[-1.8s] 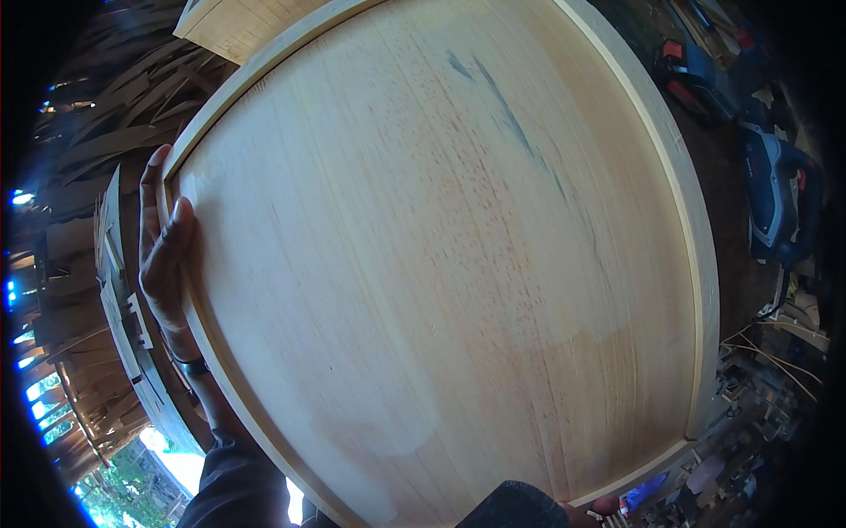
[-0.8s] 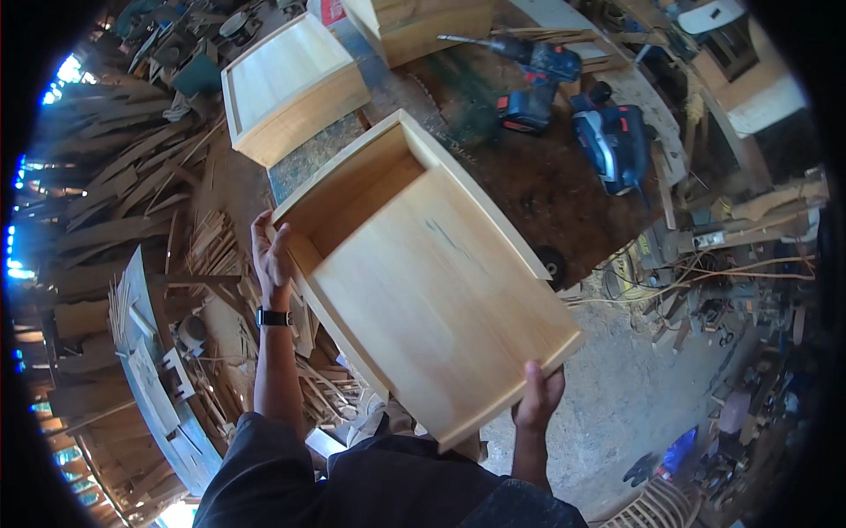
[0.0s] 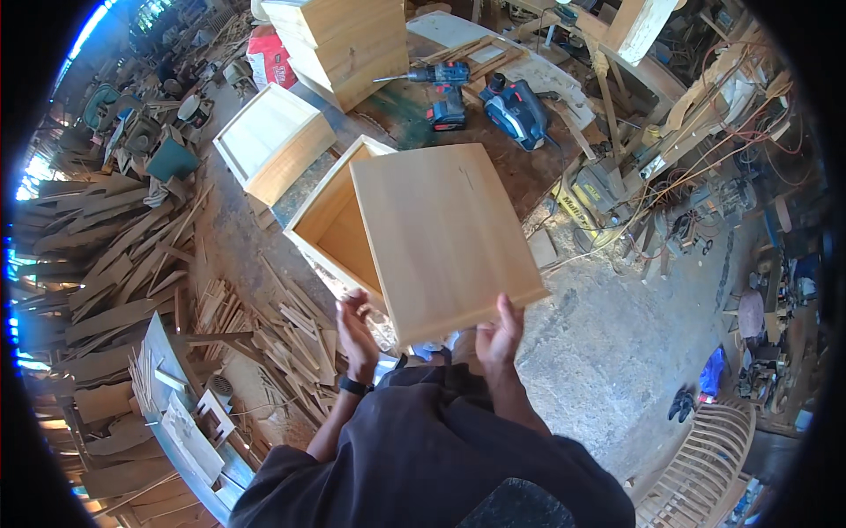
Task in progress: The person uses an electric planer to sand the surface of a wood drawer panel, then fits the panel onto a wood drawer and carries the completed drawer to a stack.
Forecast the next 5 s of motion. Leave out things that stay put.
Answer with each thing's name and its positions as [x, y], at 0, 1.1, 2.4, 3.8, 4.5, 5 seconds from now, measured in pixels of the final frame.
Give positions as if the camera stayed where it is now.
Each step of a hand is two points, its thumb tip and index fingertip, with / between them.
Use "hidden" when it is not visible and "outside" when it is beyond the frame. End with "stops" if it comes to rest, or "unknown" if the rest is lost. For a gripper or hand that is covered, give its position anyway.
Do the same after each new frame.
flat wooden drawer panel: [443, 238] [398, 240] stops
blue electric planer: [516, 112] [516, 112] [494, 168] [502, 167] [447, 147] [499, 168]
left hand: [336, 301]/[358, 290] [316, 274]/[315, 278] [344, 185]/[345, 210] stops
right hand: [508, 301]/[515, 284] [540, 98]/[556, 89] [531, 164]/[522, 151] [536, 158]/[527, 146] [451, 125]/[448, 119] [528, 154]/[520, 142]

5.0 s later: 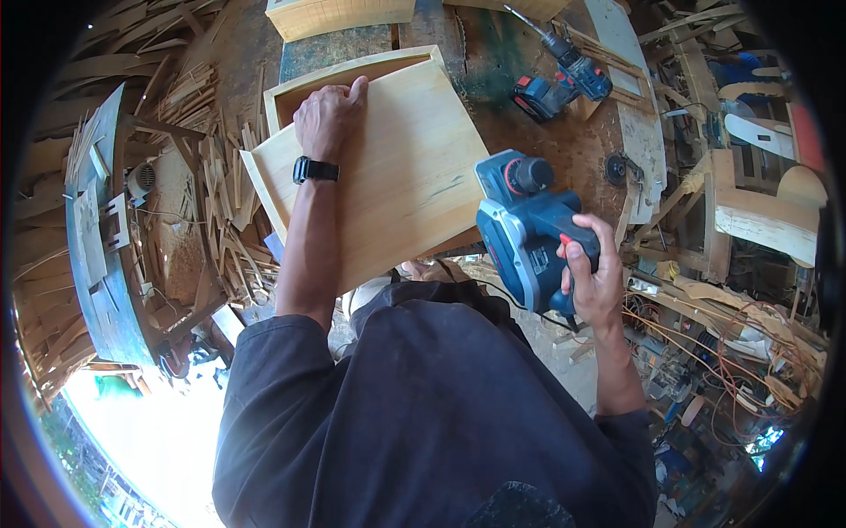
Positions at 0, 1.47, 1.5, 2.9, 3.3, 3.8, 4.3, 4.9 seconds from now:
blue electric planer: [533, 235] [535, 152] [549, 158] [506, 167] [519, 223] [555, 290] [527, 236] [517, 164]
right hand: [571, 242]/[576, 217] [573, 122]/[572, 101] [594, 132]/[593, 109] [535, 144]/[538, 128] [554, 226]/[560, 203] [590, 310]/[600, 285] [565, 241]/[572, 220] [541, 171]/[568, 134]

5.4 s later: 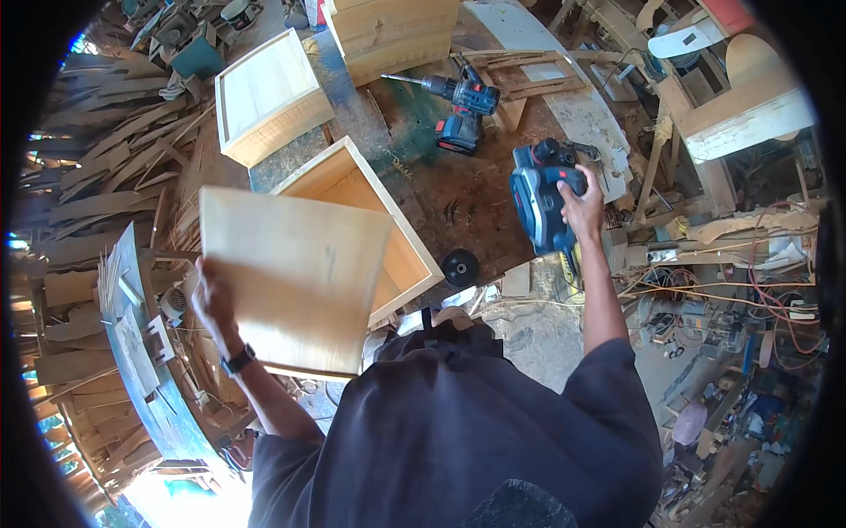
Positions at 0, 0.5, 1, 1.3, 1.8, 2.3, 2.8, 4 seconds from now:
flat wooden drawer panel: [293, 280] [232, 336] [293, 257] [360, 225] [471, 336] [436, 361] [438, 359] [426, 367]
blue electric planer: [546, 198] [532, 163] [536, 169] stops
left hand: [199, 261]/[222, 268] [182, 375]/[195, 362] [226, 310]/[249, 283] [288, 268]/[319, 251] [310, 325]/[308, 306] [321, 336]/[324, 318] [323, 338]/[325, 319] [355, 323]/[353, 313]
right hand: [558, 184]/[571, 169] [544, 147]/[557, 135] [545, 171]/[545, 155] [442, 330]/[458, 270] [503, 410]/[525, 383] [468, 431]/[492, 405] [472, 426]/[494, 399] [459, 425]/[479, 402]

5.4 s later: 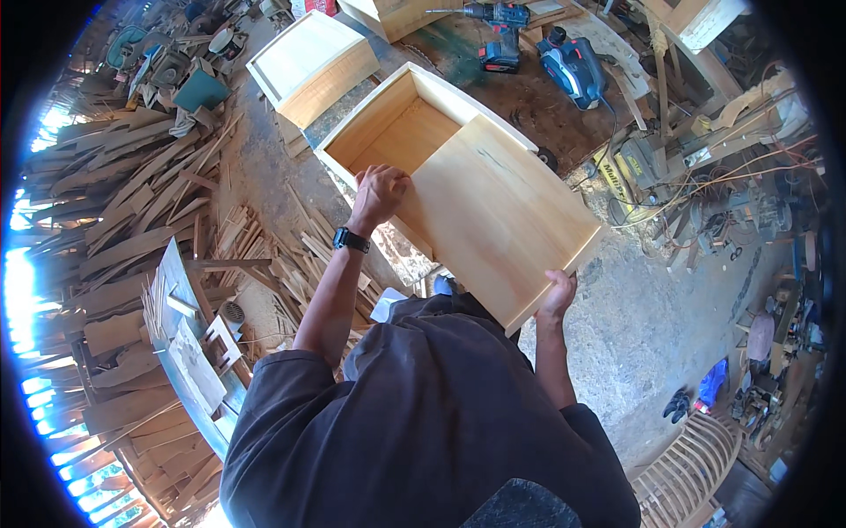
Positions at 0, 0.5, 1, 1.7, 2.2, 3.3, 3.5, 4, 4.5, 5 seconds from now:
flat wooden drawer panel: [500, 218] [462, 189] [433, 154] [432, 155] [433, 154] [439, 162] [423, 158] [425, 162] [443, 173] [435, 167]
left hand: [406, 182]/[404, 181] [386, 152]/[362, 128] [383, 140]/[340, 125] [371, 134]/[335, 129] [357, 130]/[337, 127] [342, 132]/[340, 127] [344, 142]/[320, 136] [366, 195]/[354, 197] [362, 195]/[363, 200] [362, 194]/[364, 201]
right hand: [550, 274]/[555, 249] [512, 230]/[529, 218] [477, 186]/[514, 183] [484, 189]/[525, 179] [485, 227]/[488, 191] [493, 225]/[497, 199] [484, 220]/[485, 194] [483, 229]/[480, 211] [497, 241]/[494, 225] [487, 236]/[486, 218]

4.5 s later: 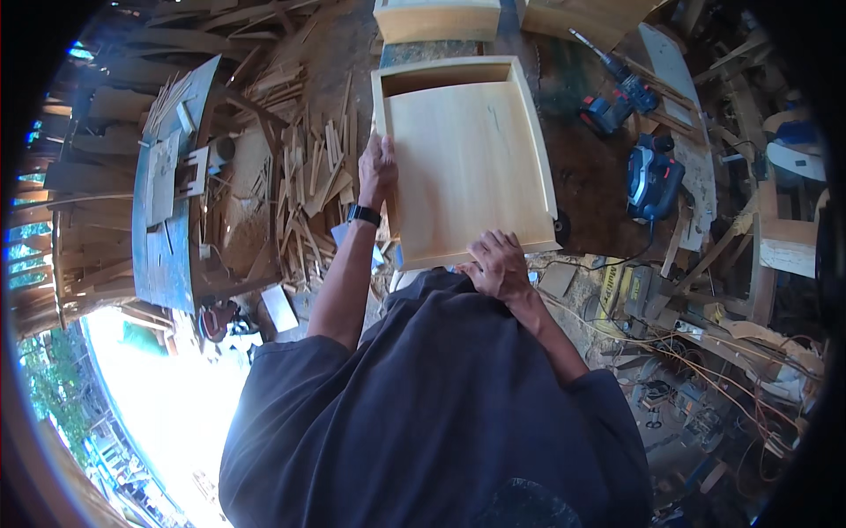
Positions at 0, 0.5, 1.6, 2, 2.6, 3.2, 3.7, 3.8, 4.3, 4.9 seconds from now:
flat wooden drawer panel: [467, 172] [464, 161] [460, 151] [462, 145] [464, 143] [461, 140] [461, 142] [462, 141] [453, 139] [473, 142]
wooden drawer box: [463, 156] [462, 151] [461, 149] [462, 145] [464, 143] [461, 140] [461, 142] [462, 141] [453, 139] [473, 149]
left hand: [388, 135]/[387, 139] [387, 135]/[386, 141] [382, 135]/[384, 139] [384, 134]/[384, 137] [392, 136]/[387, 132] [388, 133]/[389, 129] [389, 133]/[388, 132] [388, 133]/[388, 130] [381, 143]/[379, 138] [388, 153]/[407, 149]
right hand: [463, 262]/[472, 246] [459, 251]/[470, 235] [455, 239]/[463, 223] [456, 230]/[465, 214] [457, 231]/[467, 212] [463, 232]/[472, 217] [466, 228]/[474, 210] [465, 228]/[474, 210] [548, 151]/[549, 149] [527, 116]/[512, 127]

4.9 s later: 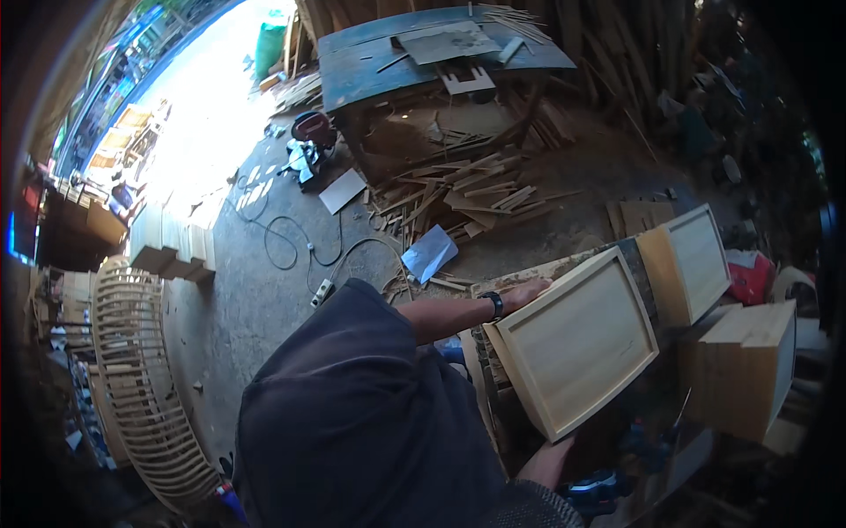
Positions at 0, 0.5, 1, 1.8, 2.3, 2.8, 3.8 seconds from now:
flat wooden drawer panel: [575, 343] [507, 315] [312, 277] [214, 236] [191, 225] [200, 240] [234, 243]
wooden drawer box: [568, 346] [496, 325] [313, 285] [216, 240] [192, 228] [200, 240] [234, 244]
left hand: [550, 281]/[553, 292] [439, 278]/[457, 279] [243, 288]/[267, 272] [188, 276]/[205, 268] [172, 260]/[185, 255] [191, 264]/[197, 267] [217, 256]/[217, 258]
right hand: [608, 375]/[593, 365] [570, 337]/[554, 326] [399, 267]/[393, 259] [239, 188]/[242, 202] [205, 189]/[211, 199] [201, 214]/[215, 211] [249, 230]/[250, 236]

